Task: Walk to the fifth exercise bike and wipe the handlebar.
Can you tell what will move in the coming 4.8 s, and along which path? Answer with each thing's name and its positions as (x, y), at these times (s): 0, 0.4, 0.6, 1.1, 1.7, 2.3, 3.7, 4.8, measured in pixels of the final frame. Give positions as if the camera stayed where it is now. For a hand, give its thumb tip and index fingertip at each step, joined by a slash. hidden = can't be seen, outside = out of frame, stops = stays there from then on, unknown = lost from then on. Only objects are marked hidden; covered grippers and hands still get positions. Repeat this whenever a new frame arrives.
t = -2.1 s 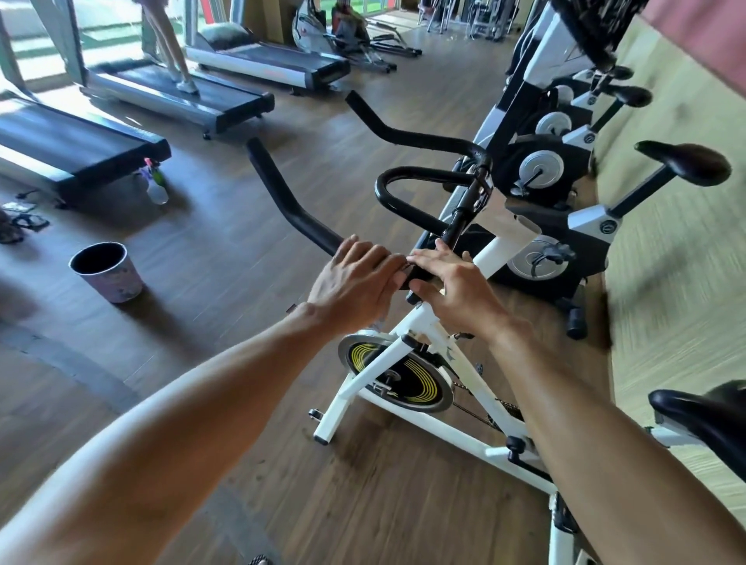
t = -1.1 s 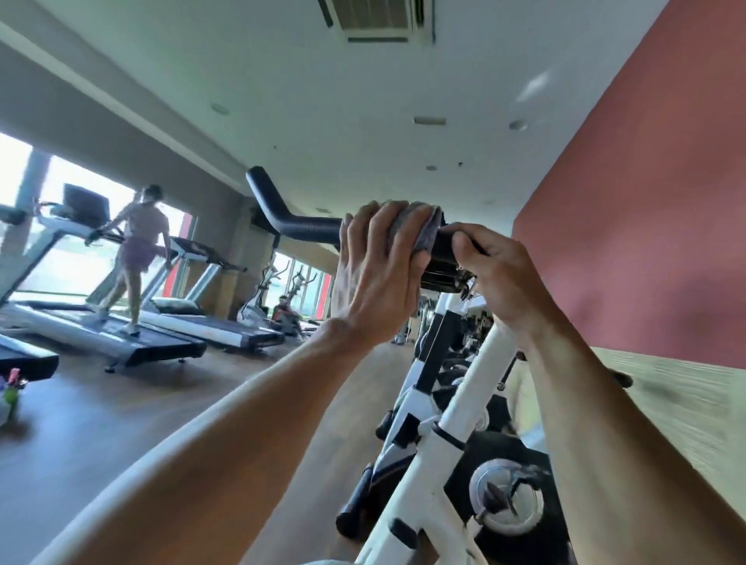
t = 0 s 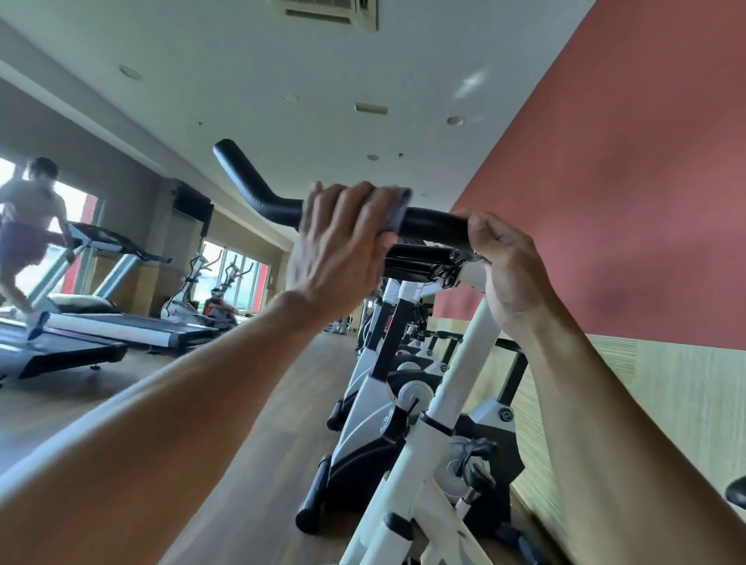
grey cleaning cloth: (394, 210) (325, 219) (395, 213) (403, 207) (428, 204) (460, 246) (464, 237) (442, 229)
left hand: (387, 220)/(381, 187) (319, 204)/(321, 192) (381, 215)/(383, 206) (406, 193)/(393, 214) (381, 193)/(382, 206) (385, 212)/(383, 210) (400, 200)/(387, 205) (376, 201)/(393, 199)
right hand: (465, 219)/(446, 221) (467, 222)/(449, 216) (463, 234)/(445, 230) (468, 221)/(447, 237) (444, 169)/(431, 201) (448, 204)/(443, 248) (474, 201)/(451, 226) (462, 223)/(462, 203)

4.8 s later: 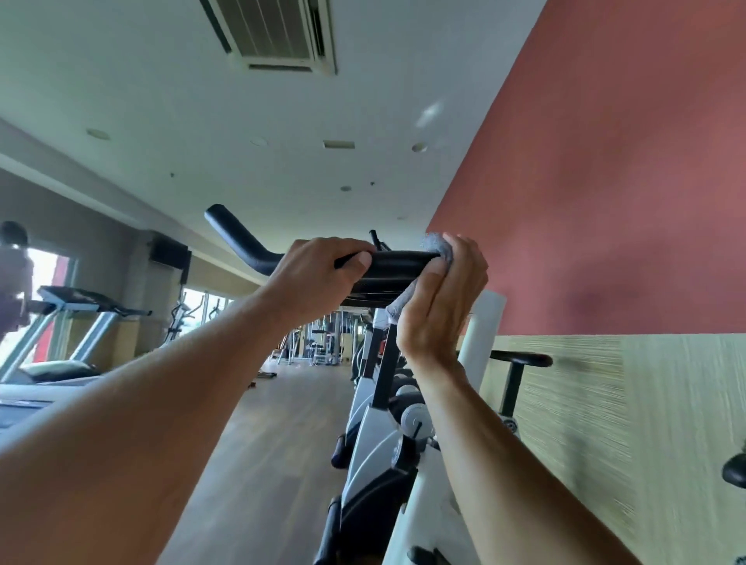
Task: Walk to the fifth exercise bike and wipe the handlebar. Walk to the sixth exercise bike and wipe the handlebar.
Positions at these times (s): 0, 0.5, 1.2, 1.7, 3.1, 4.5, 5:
grey cleaning cloth: (427, 266) (403, 256) (418, 262) (426, 267) hidden outside outside
left hand: (365, 249)/(379, 244) (366, 257)/(374, 244) (365, 256)/(377, 247) (370, 254)/(371, 246) (376, 263)/(367, 254) outside unknown
right hand: (443, 260)/(441, 240) (399, 262)/(418, 233) (419, 260)/(435, 235) (427, 248)/(422, 242) (390, 237)/(392, 278) outside outside

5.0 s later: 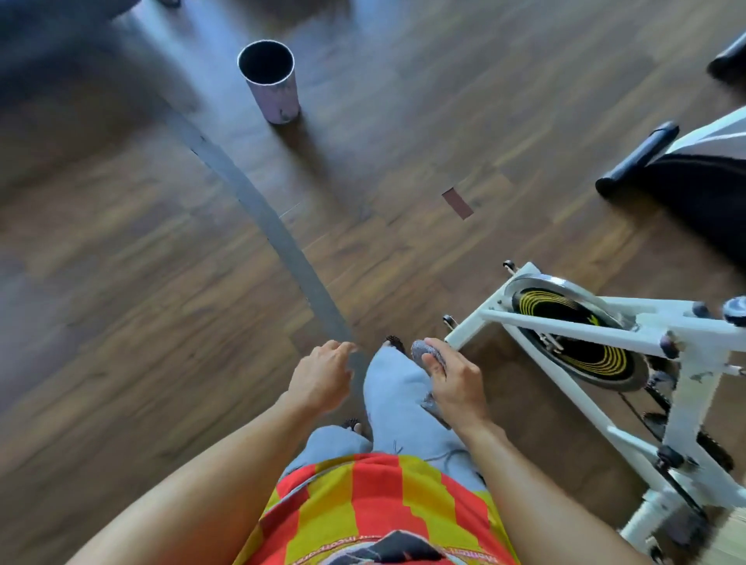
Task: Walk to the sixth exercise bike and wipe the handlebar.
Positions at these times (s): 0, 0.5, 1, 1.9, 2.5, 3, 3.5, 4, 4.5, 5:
grey cleaning cloth: (427, 361) (416, 224) (441, 110) (580, 30) (672, 33) outside outside outside outside outside
left hand: (351, 365)/(357, 340) (348, 231)/(350, 215) (363, 91)/(375, 88) outside outside/(671, 3) outside outside outside outside outside
right hand: (427, 354)/(425, 341) (416, 209)/(412, 201) (441, 103)/(442, 99) (592, 20)/(593, 23) (685, 31)/(688, 39) outside outside outside outside outside

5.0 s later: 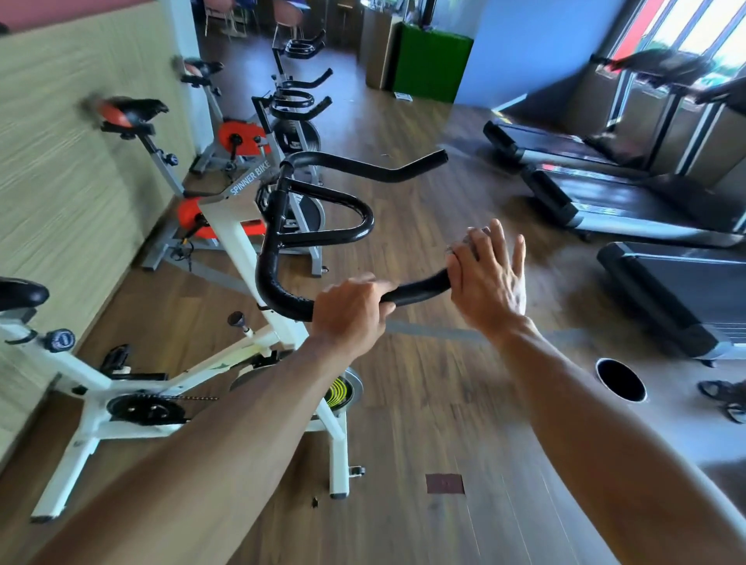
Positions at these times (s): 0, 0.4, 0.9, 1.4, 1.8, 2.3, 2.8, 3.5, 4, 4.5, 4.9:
grey cleaning cloth: (464, 242) (464, 249) (461, 248) (465, 252) (469, 250) (458, 271) (465, 271) (464, 272) (467, 267) (449, 264) (445, 258)
left hand: (392, 298)/(397, 275) (392, 297)/(396, 274) (391, 299)/(395, 276) (392, 298)/(395, 276) (394, 300)/(398, 278) (396, 304)/(403, 282) (394, 304)/(404, 286) (393, 308)/(403, 289) (393, 308)/(402, 288) (393, 311)/(399, 290) (390, 306)/(399, 283)
right hand: (459, 258)/(461, 254) (455, 259)/(459, 258) (447, 274)/(447, 265) (457, 272)/(464, 244) (455, 269)/(470, 244) (451, 284)/(480, 260) (459, 285)/(492, 265) (455, 284)/(488, 267) (465, 285)/(489, 252) (446, 286)/(440, 258) (441, 279)/(440, 267)

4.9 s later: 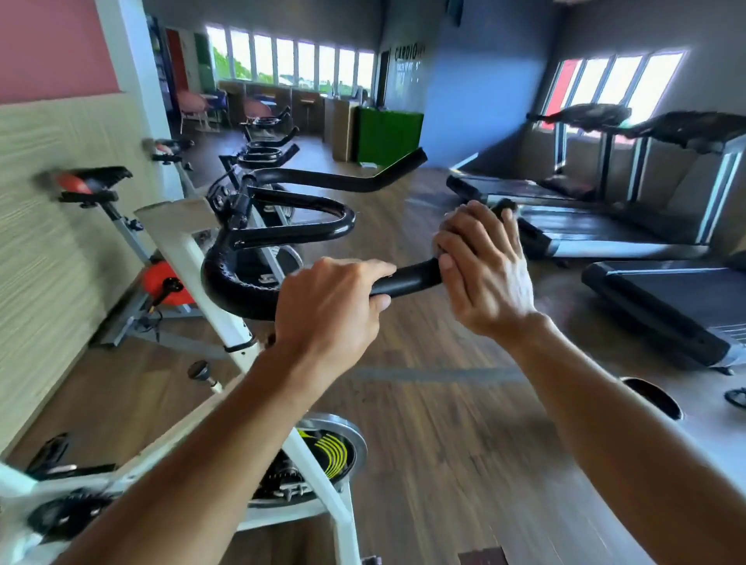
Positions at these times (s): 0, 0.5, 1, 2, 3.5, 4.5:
grey cleaning cloth: (449, 224) (453, 304) (417, 322) (376, 312) (409, 269) (417, 271)
left hand: (390, 288)/(397, 255) (344, 299)/(354, 260) (293, 324)/(304, 274) (291, 315)/(295, 270) (297, 313)/(299, 281) (294, 323)/(301, 282)
right hand: (450, 250)/(444, 241) (438, 241)/(437, 243) (405, 250)/(407, 262) (374, 257)/(371, 272) (415, 286)/(438, 249) (404, 292)/(437, 251)

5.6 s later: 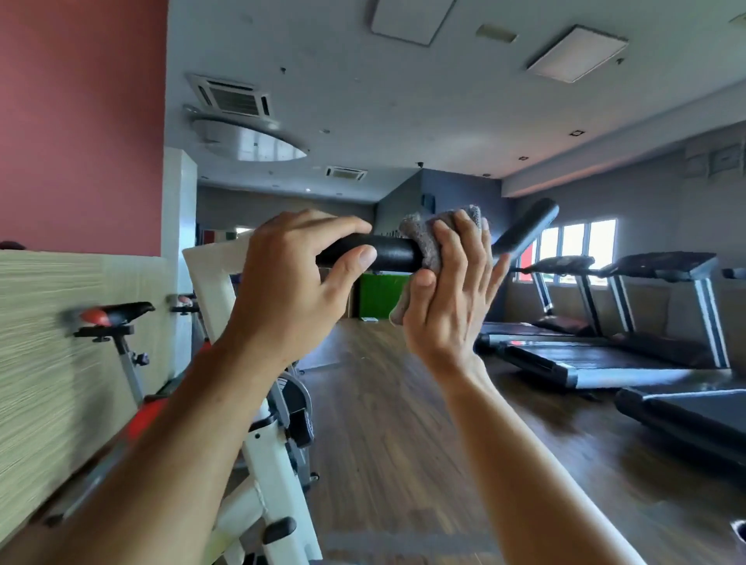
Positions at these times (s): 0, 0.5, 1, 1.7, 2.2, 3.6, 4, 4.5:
grey cleaning cloth: (428, 245) (443, 258) (418, 239) (393, 249) (371, 238) (344, 263) (356, 253) (335, 243)
left hand: (369, 244)/(366, 222) (367, 243)/(365, 231) (319, 274)/(326, 245) (286, 268)/(308, 238) (286, 271)/(307, 243) (276, 247)/(302, 227) stops
right hand: (447, 261)/(451, 226) (467, 228)/(450, 253) (428, 218)/(424, 248) (405, 216)/(401, 242) (386, 214)/(382, 242) (362, 244)/(364, 229) (364, 254)/(379, 215) (327, 260)/(368, 216)

